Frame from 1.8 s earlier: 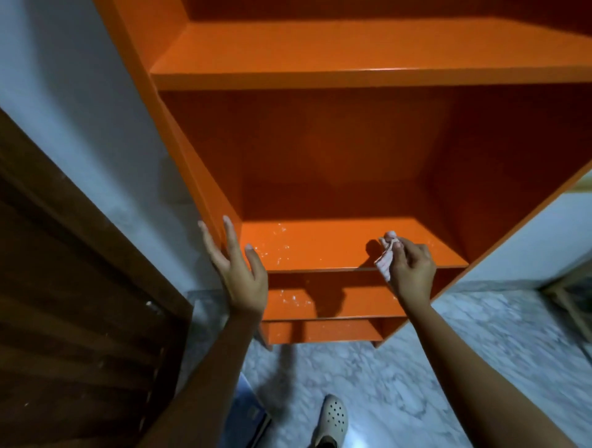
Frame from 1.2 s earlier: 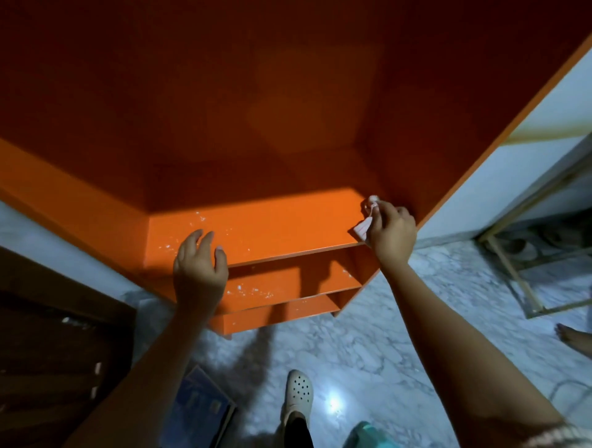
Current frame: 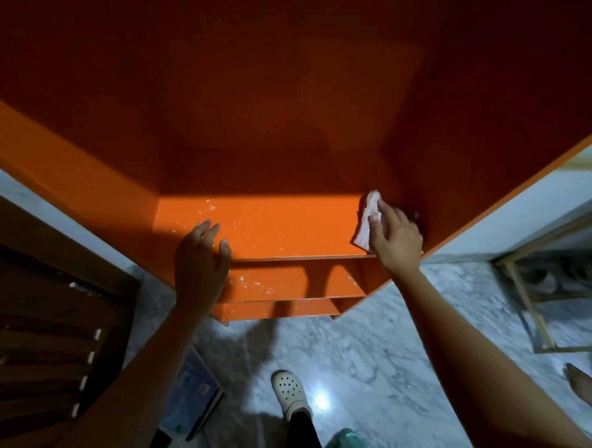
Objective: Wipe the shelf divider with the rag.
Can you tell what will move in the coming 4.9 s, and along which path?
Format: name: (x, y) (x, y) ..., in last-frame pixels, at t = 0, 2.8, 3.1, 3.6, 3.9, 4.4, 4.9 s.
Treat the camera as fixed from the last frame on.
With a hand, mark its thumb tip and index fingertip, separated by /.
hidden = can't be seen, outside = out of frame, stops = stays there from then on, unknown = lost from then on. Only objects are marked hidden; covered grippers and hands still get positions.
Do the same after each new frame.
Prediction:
pink and white striped rag: (367, 222) (167, 238) (164, 257) (211, 224) (247, 228) (304, 233) (234, 247)
left hand: (223, 240)/(218, 231) (106, 217)/(24, 188) (109, 219)/(29, 190) (103, 221)/(26, 193) unknown
right hand: (375, 214)/(379, 201) (185, 243)/(158, 240) (175, 260)/(154, 261) (213, 218)/(188, 211) unknown

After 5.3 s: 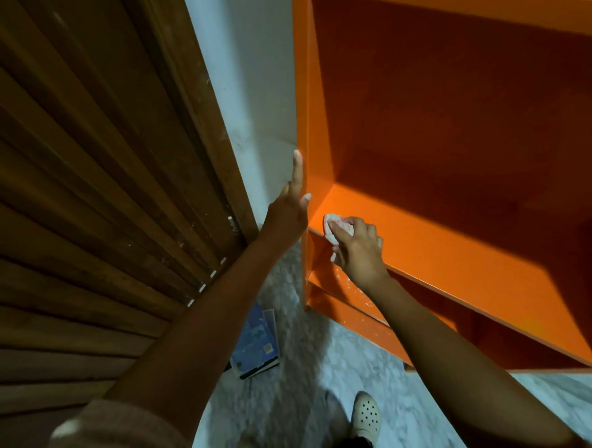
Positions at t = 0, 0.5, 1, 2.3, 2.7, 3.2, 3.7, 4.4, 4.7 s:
pink and white striped rag: (336, 231) (320, 228) (312, 277) (359, 292) (409, 319) (441, 328) (418, 316) (364, 290) (354, 297)
left hand: (308, 188)/(296, 149) (317, 190)/(294, 151) (308, 202)/(293, 167) (311, 277)/(301, 261) (347, 293)/(342, 281) (353, 292)/(345, 280) (354, 294)/(347, 281) (333, 287)/(330, 276) (327, 283)/(323, 272)
right hand: (340, 248)/(331, 222) (316, 240)/(317, 218) (309, 276)/(307, 257) (357, 290)/(359, 276) (413, 318)/(412, 305) (451, 329)/(455, 321) (423, 318)/(428, 310) (368, 291)/(366, 282) (356, 294)/(349, 288)

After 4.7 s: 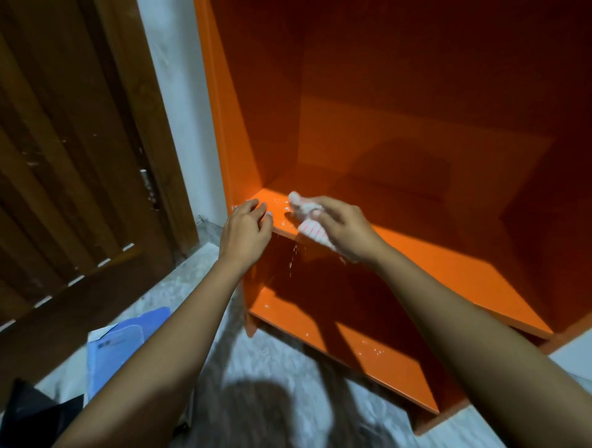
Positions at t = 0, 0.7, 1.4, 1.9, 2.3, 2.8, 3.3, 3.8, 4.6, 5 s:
pink and white striped rag: (311, 223) (317, 206) (389, 204) (360, 216) (306, 239) (295, 191) (262, 216) (279, 217) (249, 228) (272, 240)
left hand: (267, 212)/(263, 203) (266, 213)/(266, 205) (268, 212)/(265, 202) (267, 212)/(267, 204) (262, 193)/(265, 189) (230, 124)/(206, 79) (229, 125)/(205, 84) (229, 130)/(203, 83) (227, 139)/(207, 97) (225, 160)/(212, 121)
right hand: (315, 213)/(301, 205) (315, 201)/(306, 197) (392, 193)/(380, 191) (361, 205)/(349, 202) (305, 229)/(293, 224) (290, 179)/(283, 174) (262, 206)/(253, 207) (278, 206)/(264, 203) (243, 213)/(235, 220) (269, 222)/(261, 232)

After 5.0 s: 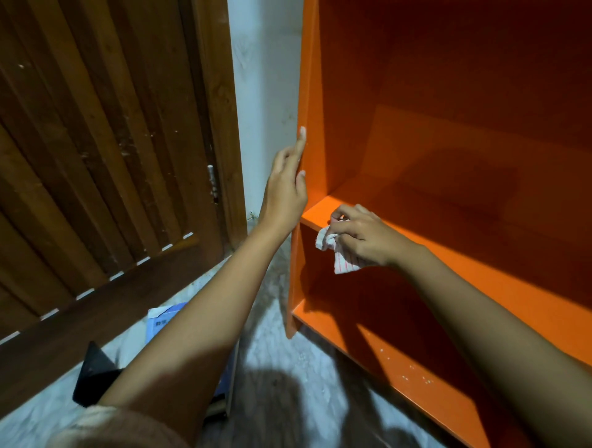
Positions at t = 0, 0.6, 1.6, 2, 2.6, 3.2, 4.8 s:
pink and white striped rag: (338, 250) (399, 281) (414, 388) (389, 365) (366, 343) (363, 336) (298, 324)
left hand: (302, 167)/(296, 128) (349, 235)/(352, 235) (337, 306)/(339, 291) unknown
right hand: (340, 233)/(326, 240) (403, 271)/(381, 273) (424, 382)/(408, 368) unknown

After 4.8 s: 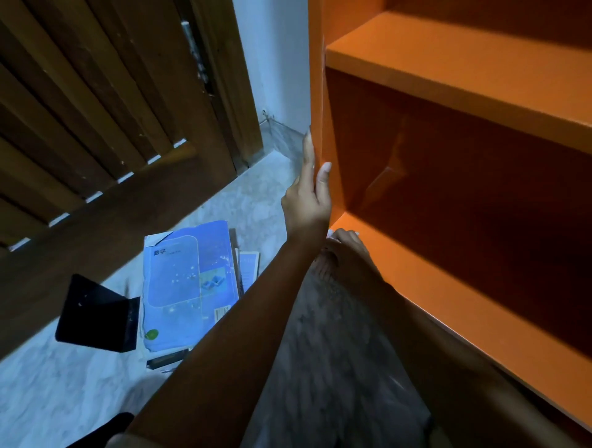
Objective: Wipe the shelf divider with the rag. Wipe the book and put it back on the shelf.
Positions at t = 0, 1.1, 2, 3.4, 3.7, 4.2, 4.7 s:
pink and white striped rag: (327, 254) (221, 288) outside (44, 169) outside (134, 267) (130, 240)
blue math textbook: (190, 285) (196, 288) (41, 216) outside outside outside (54, 153)
left hand: (324, 164)/(299, 131) (149, 284)/(124, 278) outside unknown
right hand: (322, 250)/(321, 253) (215, 269)/(212, 277) outside (27, 144)/(45, 138) outside/(12, 233) (40, 204)/(104, 115) (70, 191)/(87, 96)

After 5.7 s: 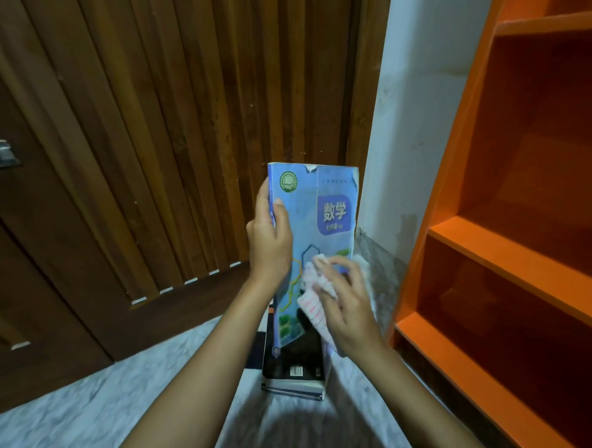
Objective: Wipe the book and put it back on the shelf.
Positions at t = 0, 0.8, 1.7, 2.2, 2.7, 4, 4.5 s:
pink and white striped rag: (316, 296) (325, 226) (310, 288) (342, 297) (399, 277) (500, 197) (501, 205)
blue math textbook: (312, 248) (319, 259) (300, 238) (297, 234) (347, 217) (484, 157) (484, 160)
left hand: (278, 201)/(278, 181) (290, 200)/(289, 178) (263, 188)/(261, 172) (258, 178)/(256, 161) (319, 148)/(323, 126) (471, 127)/(457, 95) (477, 127)/(464, 93)
right hand: (322, 282)/(316, 256) (336, 205)/(337, 203) (315, 277)/(316, 271) (346, 275)/(348, 272) (393, 236)/(393, 210) (521, 164)/(523, 147) (523, 173)/(524, 160)

